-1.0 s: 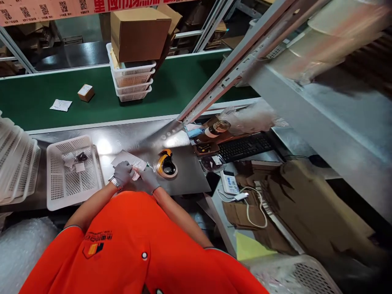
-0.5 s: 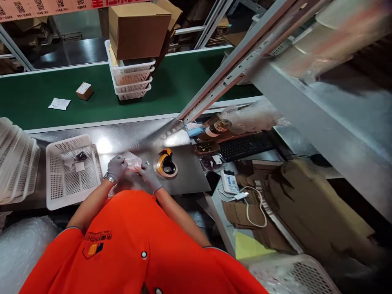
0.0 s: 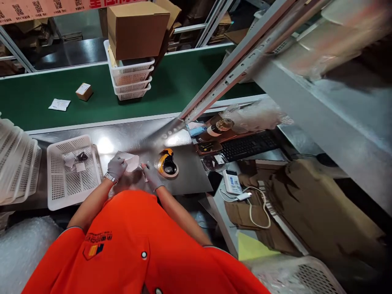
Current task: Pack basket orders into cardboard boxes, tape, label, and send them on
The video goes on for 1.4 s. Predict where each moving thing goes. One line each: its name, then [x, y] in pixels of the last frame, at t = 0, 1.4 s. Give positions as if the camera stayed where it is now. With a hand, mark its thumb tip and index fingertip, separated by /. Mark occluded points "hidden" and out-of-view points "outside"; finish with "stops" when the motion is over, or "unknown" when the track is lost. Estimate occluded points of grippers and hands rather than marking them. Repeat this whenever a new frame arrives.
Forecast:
left hand: [124, 161]/[124, 164] [134, 170]/[133, 172]

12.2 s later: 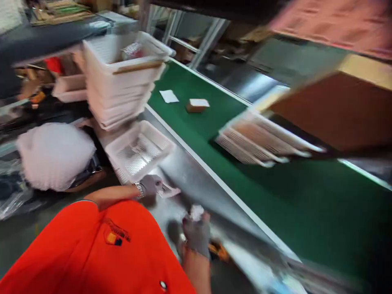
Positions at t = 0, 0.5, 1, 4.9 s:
clear plastic bag: hidden [168, 191] [159, 185] [171, 198]
small pink-and-white packet: hidden [177, 186] [177, 186] [179, 213]

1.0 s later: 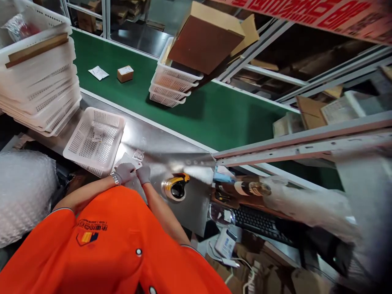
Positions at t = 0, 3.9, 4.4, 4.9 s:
clear plastic bag: [127, 163] [141, 165] [143, 162] [145, 162]
small pink-and-white packet: [139, 154] [151, 173] stops
right hand: [134, 165]/[134, 166] [151, 181]/[148, 182] outside outside

